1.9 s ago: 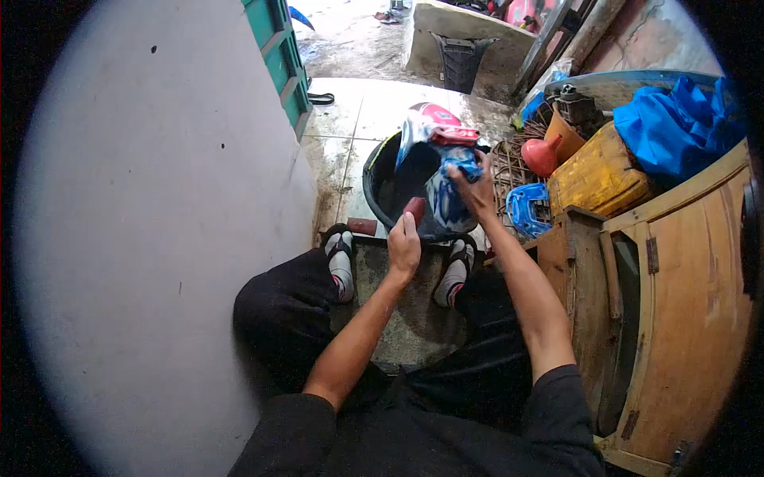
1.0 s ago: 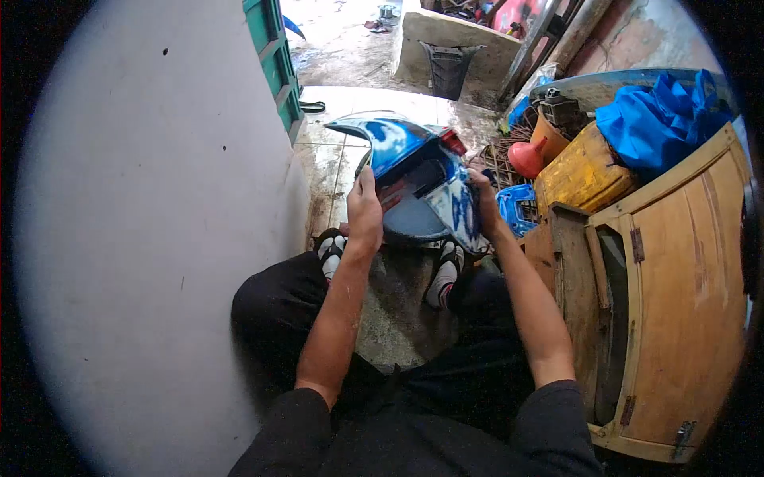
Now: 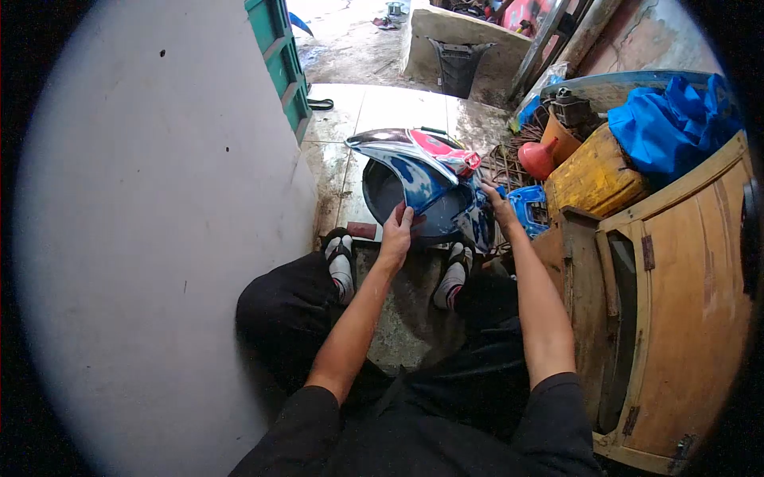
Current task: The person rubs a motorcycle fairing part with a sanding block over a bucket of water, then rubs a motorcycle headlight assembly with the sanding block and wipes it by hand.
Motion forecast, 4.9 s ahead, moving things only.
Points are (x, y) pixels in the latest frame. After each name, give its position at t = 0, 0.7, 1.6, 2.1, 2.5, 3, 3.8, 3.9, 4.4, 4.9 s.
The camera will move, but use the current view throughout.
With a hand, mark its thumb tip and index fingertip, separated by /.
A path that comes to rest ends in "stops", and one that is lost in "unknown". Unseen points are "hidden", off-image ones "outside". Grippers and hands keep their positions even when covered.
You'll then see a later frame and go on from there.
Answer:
blue motorcycle fairing with red light assembly: (432, 167) (415, 181) (406, 177) stops
reddish-brown sanding block: (402, 213) (381, 222) (381, 207) (391, 205) (383, 214) (381, 220) (399, 218) (380, 228) (400, 220) (390, 218)
left hand: (409, 206)/(415, 200) (383, 221)/(383, 215) (393, 208)/(380, 200) (405, 211)/(388, 196) (393, 215)/(386, 205) (394, 222)/(382, 213) (411, 233)/(396, 211) (386, 220)/(378, 213) (409, 234)/(395, 213) (408, 225)/(394, 207)
right hand: (483, 186)/(482, 180) (469, 202)/(471, 209) (424, 193)/(422, 177) stops

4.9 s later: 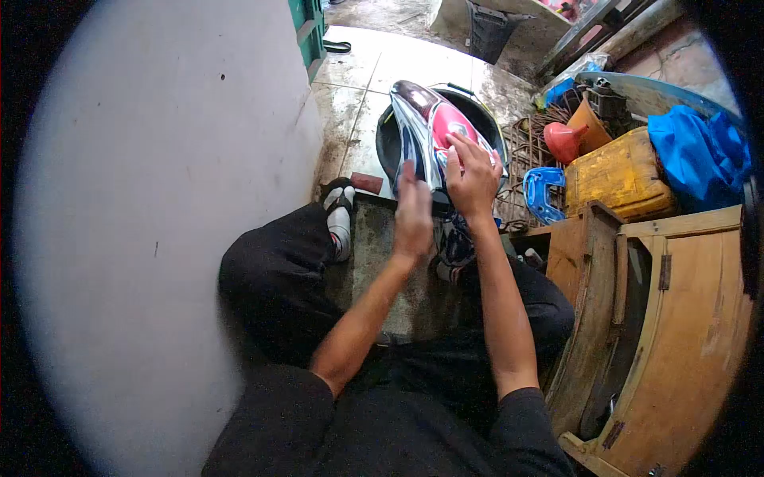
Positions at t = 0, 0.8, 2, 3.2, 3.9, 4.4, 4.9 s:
blue motorcycle fairing with red light assembly: (434, 134) (435, 130) hidden (447, 131) stops
reddish-brown sanding block: (408, 175) (400, 158) (406, 152) (426, 176) (432, 167) (424, 165) (421, 158)
left hand: (429, 186)/(413, 162) (416, 163)/(401, 149) (425, 163)/(414, 140) (444, 192)/(434, 163) (441, 193)/(432, 161) (432, 191)/(429, 161) (426, 191)/(432, 154)

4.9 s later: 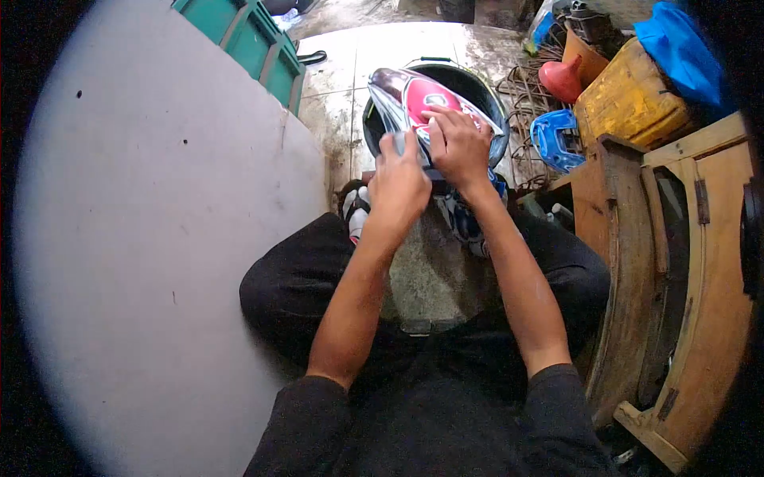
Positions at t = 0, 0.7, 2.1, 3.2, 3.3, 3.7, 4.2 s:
blue motorcycle fairing with red light assembly: (418, 107) (417, 106) (432, 96) (415, 105) (413, 105) (407, 110) (398, 111)
reddish-brown sanding block: (398, 144) (395, 141) (408, 107) (377, 109) (386, 125) (371, 89) (371, 95)
left hand: (413, 175)/(408, 137) (418, 162)/(405, 129) (430, 113)/(421, 94) (381, 104)/(382, 97) (392, 123)/(385, 116) (366, 85)/(379, 87) (376, 90)/(372, 82)
right hand: (433, 125)/(426, 115) (428, 127)/(425, 112) (443, 117)/(440, 96) (420, 122)/(432, 100) (420, 122)/(430, 102) (418, 129)/(426, 105) (417, 129)/(424, 106)

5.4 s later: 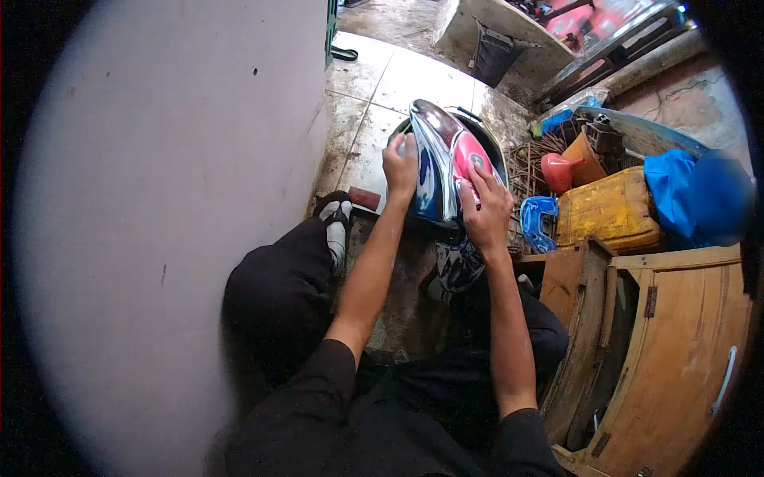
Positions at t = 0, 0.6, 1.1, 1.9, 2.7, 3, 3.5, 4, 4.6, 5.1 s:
blue motorcycle fairing with red light assembly: (451, 161) (452, 161) (456, 160) (458, 152) (467, 156) (462, 159) stops
reddish-brown sanding block: (402, 147) (408, 143) (419, 134) (427, 145) (427, 145) (423, 126) (425, 132) (429, 138) (425, 120) (428, 122)
left hand: (411, 136)/(407, 136) (416, 135)/(416, 136) (432, 138)/(426, 127) (440, 154)/(435, 139) (440, 146)/(432, 138) (437, 126)/(428, 121) (437, 133)/(428, 131) (442, 139)/(435, 135) (436, 121)/(427, 118) (439, 121)/(430, 121)
right hand: (464, 186)/(472, 168) (463, 187)/(472, 169) (461, 196)/(473, 177) (459, 175)/(467, 153) stops

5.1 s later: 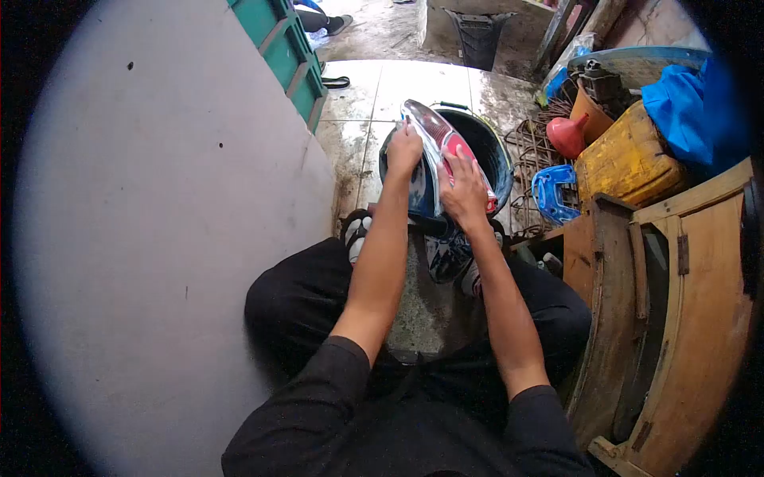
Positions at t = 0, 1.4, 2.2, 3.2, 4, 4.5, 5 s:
reddish-brown sanding block: (403, 128) (402, 127) (409, 146) (407, 137) (402, 125) stops
left hand: (410, 123)/(408, 126) (410, 125)/(408, 122) (417, 145)/(410, 140) (414, 136)/(412, 139) (409, 122)/(407, 125) (408, 116)/(408, 120) (409, 116)/(406, 122)

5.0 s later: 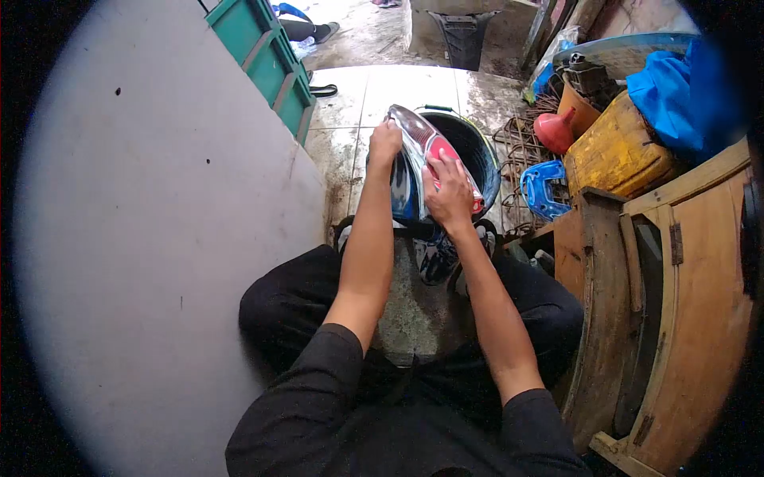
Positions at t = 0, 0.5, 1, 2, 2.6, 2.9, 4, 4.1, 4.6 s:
reddish-brown sanding block: (388, 125) (387, 128) (393, 150) (389, 135) (390, 124) (399, 170) (398, 180) (389, 153) (392, 180)
left hand: (392, 122)/(391, 127) (391, 127)/(391, 129) (399, 147)/(397, 143) (395, 134)/(395, 134) (394, 121)/(392, 122) (406, 173)/(402, 163) (406, 179)/(401, 169) (396, 151)/(394, 150) (398, 187)/(394, 175)

